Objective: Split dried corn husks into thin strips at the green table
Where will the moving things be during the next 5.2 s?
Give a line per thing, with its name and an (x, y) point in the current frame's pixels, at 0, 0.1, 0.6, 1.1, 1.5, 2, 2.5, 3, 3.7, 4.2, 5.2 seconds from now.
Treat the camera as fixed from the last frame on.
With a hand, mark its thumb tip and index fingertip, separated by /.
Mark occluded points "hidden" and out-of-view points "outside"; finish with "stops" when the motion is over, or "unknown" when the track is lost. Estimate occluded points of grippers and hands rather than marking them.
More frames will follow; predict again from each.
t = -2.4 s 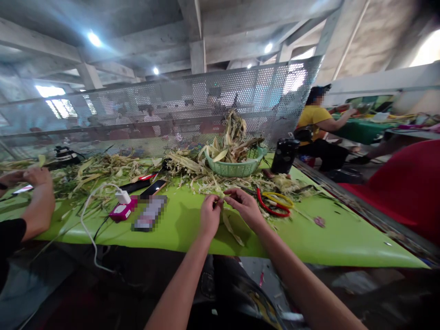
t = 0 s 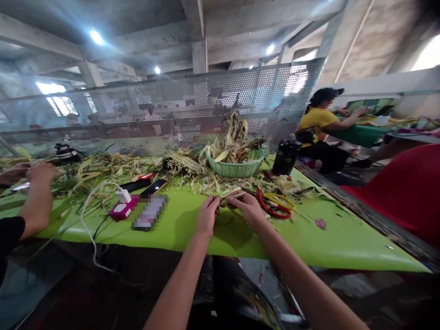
dried corn husk piece: (223, 197) (223, 197) (224, 199) (224, 199) (224, 201) (222, 197) (226, 201) (229, 196) (221, 202) (213, 205) (225, 199)
left hand: (221, 198)/(221, 202) (221, 198)/(222, 202) (222, 202)/(224, 202) (222, 202)/(224, 202) (232, 203)/(225, 203) (223, 199)/(223, 199) (224, 199)/(225, 201) (229, 204)/(230, 203) (215, 197)/(215, 199) (209, 194)/(207, 199) (225, 202)/(225, 204)
right hand: (229, 198)/(230, 200) (228, 198)/(229, 200) (228, 198)/(230, 200) (227, 198)/(229, 200) (225, 201)/(230, 202) (228, 197)/(228, 200) (230, 198)/(232, 199) (230, 196)/(231, 196) (229, 196)/(228, 201) (227, 209)/(219, 203) (230, 196)/(233, 196)

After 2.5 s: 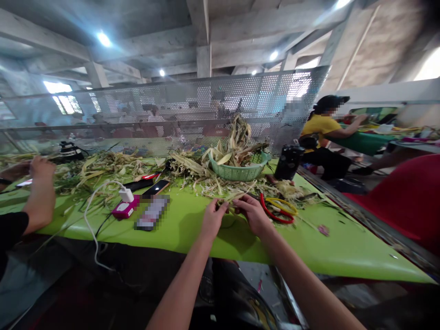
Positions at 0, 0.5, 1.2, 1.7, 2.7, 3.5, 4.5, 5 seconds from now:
dried corn husk piece: (229, 204) (232, 199) (224, 205) (216, 208) (228, 202) (228, 203) (224, 199) (224, 205)
left hand: (228, 201)/(228, 203) (232, 207)/(232, 206) (218, 199)/(218, 201) (212, 196)/(210, 201) (228, 205)/(228, 207) (235, 206)/(231, 207) (219, 200)/(219, 201) (228, 207)/(229, 207)
right hand: (234, 200)/(235, 202) (234, 199)/(234, 199) (232, 199)/(230, 203) (230, 212)/(222, 206) (233, 198)/(236, 199) (232, 199)/(234, 200) (228, 201)/(229, 202) (229, 202)/(230, 202)

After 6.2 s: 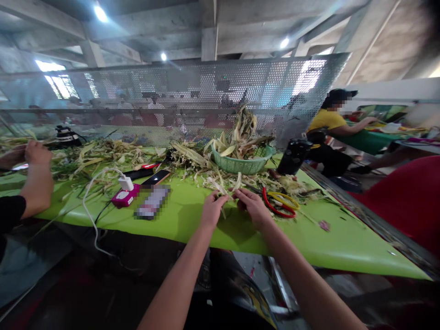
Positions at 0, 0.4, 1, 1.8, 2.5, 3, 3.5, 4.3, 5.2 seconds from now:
dried corn husk piece: (228, 195) (229, 199) (224, 199) (226, 201) (227, 197) (228, 197) (228, 200) (219, 202) (230, 202)
left hand: (228, 195)/(230, 194) (229, 198)/(229, 199) (227, 199)/(226, 200) (230, 203)/(228, 200) (228, 198)/(228, 203) (222, 198)/(230, 197) (224, 195)/(230, 197) (217, 196)/(216, 196) (229, 197)/(227, 197)
right hand: (235, 190)/(231, 192) (238, 193)/(238, 193) (232, 199)/(234, 202) (229, 199)/(231, 196) (233, 197)/(232, 198) (237, 197)/(234, 195) (237, 199)/(232, 196) (230, 198)/(231, 201) (234, 195)/(233, 199)

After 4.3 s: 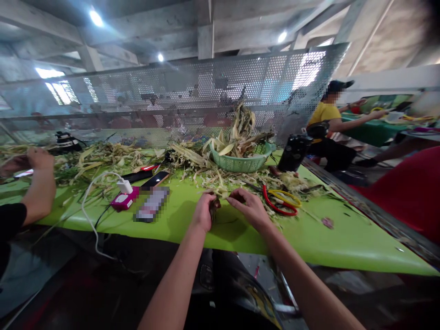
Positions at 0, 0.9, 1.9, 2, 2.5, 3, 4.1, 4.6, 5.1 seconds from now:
dried corn husk piece: (218, 202) (229, 202) (231, 205) (233, 205) (223, 197) (218, 197) (224, 197) (215, 193) (211, 192)
left hand: (216, 196)/(215, 196) (227, 196)/(226, 196) (241, 208)/(243, 204) (242, 211)/(245, 209) (223, 192)/(223, 195) (217, 189)/(219, 195) (233, 204)/(235, 207) (215, 191)/(216, 190) (215, 190)/(211, 184)
right hand: (229, 198)/(231, 201) (232, 194)/(232, 198) (231, 195)/(233, 198) (233, 194)/(235, 198) (227, 196)/(230, 199) (234, 194)/(238, 199) (226, 195)/(225, 197) (227, 193)/(228, 192) (216, 203)/(218, 203)

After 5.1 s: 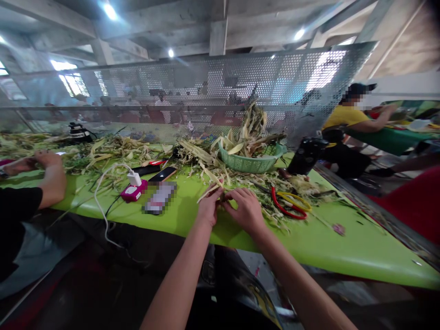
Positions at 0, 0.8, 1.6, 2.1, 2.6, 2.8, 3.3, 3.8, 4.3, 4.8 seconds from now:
dried corn husk piece: (219, 190) (220, 191) (217, 191) (229, 195) (227, 195) (227, 195) (235, 197) (230, 195) (225, 193) (226, 190)
left hand: (224, 188)/(220, 182) (226, 188)/(223, 185) (221, 186)/(217, 184) (230, 193)/(232, 189) (231, 192)/(227, 194) (231, 192)/(228, 193) (241, 199)/(239, 204) (231, 191)/(234, 195) unknown
right hand: (224, 201)/(226, 201) (228, 199)/(229, 197) (231, 203)/(231, 205) (237, 189)/(234, 200) (241, 188)/(245, 196) (242, 187)/(243, 199) (237, 192)/(240, 194) (241, 187)/(241, 184) (229, 198)/(231, 202) (230, 195)/(229, 194)

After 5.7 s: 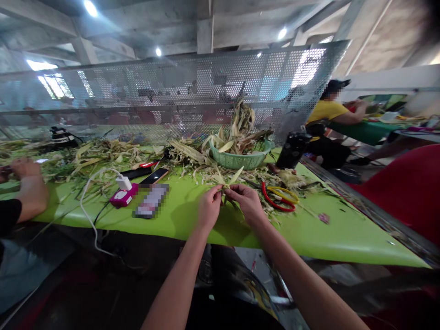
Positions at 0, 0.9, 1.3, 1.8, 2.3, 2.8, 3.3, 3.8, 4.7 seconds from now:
dried corn husk piece: (225, 187) (227, 189) (231, 194) (228, 195) (231, 195) (226, 195) (220, 192) (218, 193) (229, 193)
left hand: (223, 192)/(225, 187) (226, 189)/(229, 193) (229, 192)/(230, 195) (224, 194)/(228, 193) (231, 199)/(236, 199) (223, 190)/(224, 192) (223, 191)/(221, 193) (215, 186)/(215, 191) (225, 193)/(227, 196)
right hand: (226, 190)/(227, 192) (232, 186)/(233, 190) (236, 184)/(239, 187) (242, 181)/(244, 179) (231, 188)/(232, 189) (232, 185)/(235, 187) (225, 195)/(222, 195) (222, 195)/(224, 199) (231, 187)/(235, 191)

